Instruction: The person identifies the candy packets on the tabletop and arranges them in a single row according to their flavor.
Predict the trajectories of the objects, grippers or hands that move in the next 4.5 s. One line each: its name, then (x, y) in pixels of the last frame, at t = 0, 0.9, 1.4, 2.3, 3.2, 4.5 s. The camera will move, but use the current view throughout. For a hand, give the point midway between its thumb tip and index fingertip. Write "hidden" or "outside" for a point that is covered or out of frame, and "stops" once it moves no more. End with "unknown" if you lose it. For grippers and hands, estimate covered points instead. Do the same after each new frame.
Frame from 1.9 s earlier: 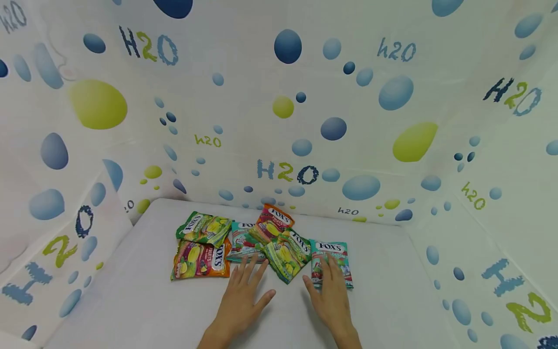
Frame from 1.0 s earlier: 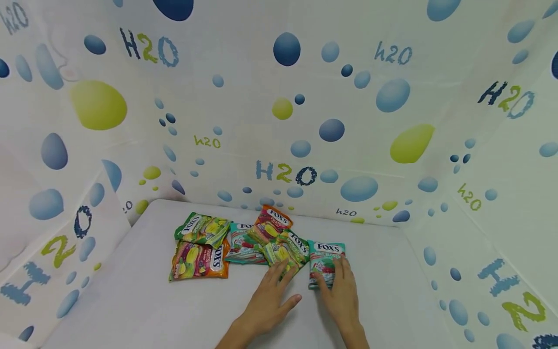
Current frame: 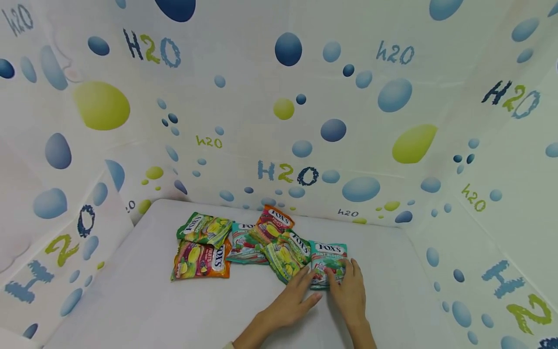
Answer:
teal Fox's candy packet: (330, 265) (329, 265) (329, 266) (329, 267) (322, 264) (283, 264)
left hand: (311, 282) (310, 271) (309, 267) (307, 265) (296, 264) (257, 266)
right hand: (329, 264) (339, 263) (339, 265) (339, 265) (333, 263) (296, 263)

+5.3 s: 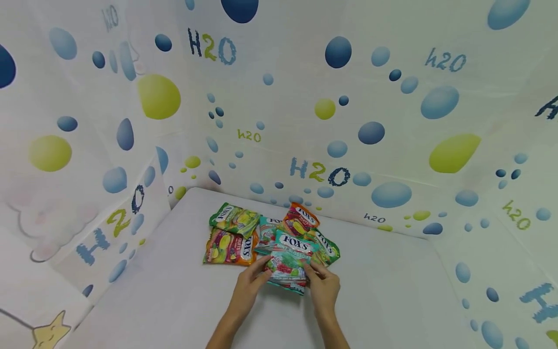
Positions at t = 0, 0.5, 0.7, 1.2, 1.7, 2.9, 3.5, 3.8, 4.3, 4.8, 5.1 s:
teal Fox's candy packet: (290, 262) (275, 264) (269, 264) (257, 267) (250, 265) (242, 258) (234, 259) (225, 265) (214, 272) stops
left hand: (264, 261) (247, 263) (242, 263) (229, 264) (223, 262) (217, 255) (207, 257) (197, 261) (185, 266) stops
right hand: (301, 261) (285, 262) (279, 263) (268, 263) (261, 262) (253, 256) (243, 259) (233, 263) (223, 269) (219, 272) (221, 275)

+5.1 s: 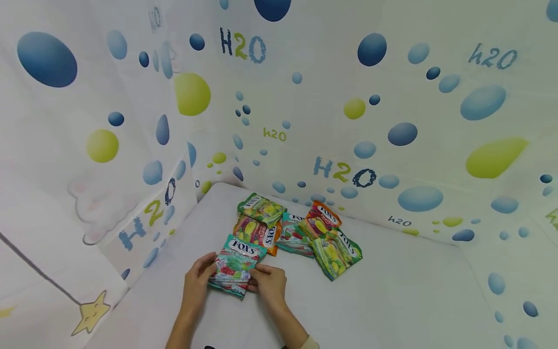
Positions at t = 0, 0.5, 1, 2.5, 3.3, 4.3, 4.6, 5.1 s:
left hand: (208, 257) (210, 258) (211, 256) (272, 233) stops
right hand: (244, 268) (245, 270) (260, 261) (296, 245) (304, 240) stops

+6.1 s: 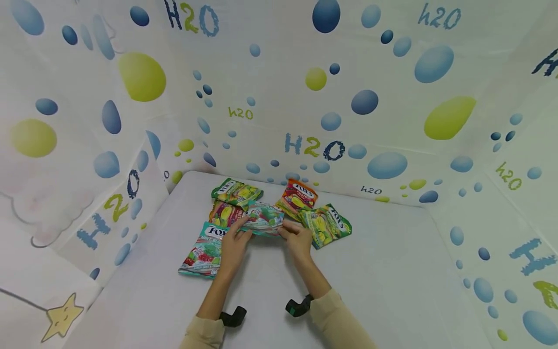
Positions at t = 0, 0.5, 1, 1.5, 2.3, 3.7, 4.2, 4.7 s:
teal Fox's candy packet: (263, 219) (261, 222) (261, 223) (261, 227) (260, 235) (260, 245) (259, 250) (257, 254)
left hand: (242, 223) (240, 229) (238, 232) (236, 237) (234, 247) (232, 256) (231, 259) (230, 262)
right hand: (273, 224) (273, 227) (273, 230) (273, 235) (271, 243) (269, 254) (268, 258) (265, 262)

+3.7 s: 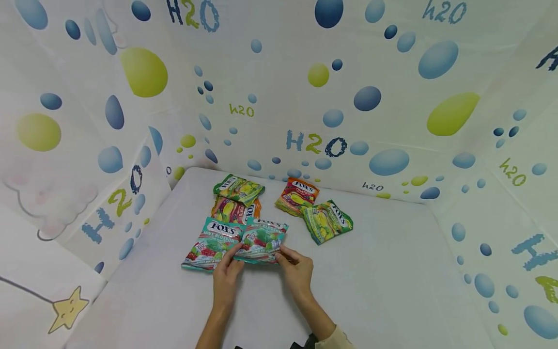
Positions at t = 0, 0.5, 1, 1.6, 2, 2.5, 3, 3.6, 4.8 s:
teal Fox's candy packet: (262, 240) (260, 246) (259, 250) (258, 253) stops
left hand: (235, 252) (234, 255) (232, 257) (232, 263) (233, 265) (232, 265) (228, 255) (220, 238) (219, 222)
right hand: (271, 250) (269, 254) (267, 258) (267, 261) (268, 262) (268, 262) (269, 246) (258, 232) (253, 221)

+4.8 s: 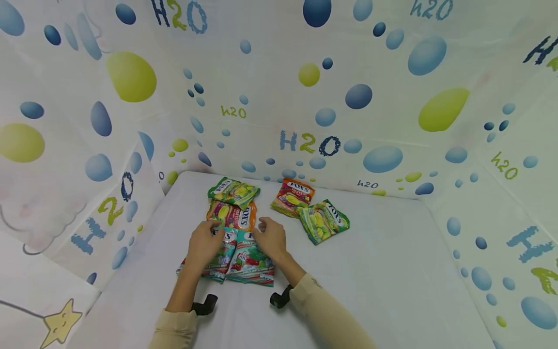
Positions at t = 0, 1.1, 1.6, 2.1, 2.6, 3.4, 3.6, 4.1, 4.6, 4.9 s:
orange Fox's candy packet: (232, 215) (232, 216) (232, 215) (232, 215) (234, 212) (239, 208) (240, 206) (245, 207) (251, 207) (255, 209)
left hand: (214, 226) (207, 223) (205, 217) (206, 214) (207, 211) (213, 208) (215, 208) (219, 209) (221, 210) (224, 212)
right hand: (249, 224) (248, 218) (241, 217) (240, 215) (242, 213) (249, 208) (251, 207) (256, 205) (263, 204) (269, 204)

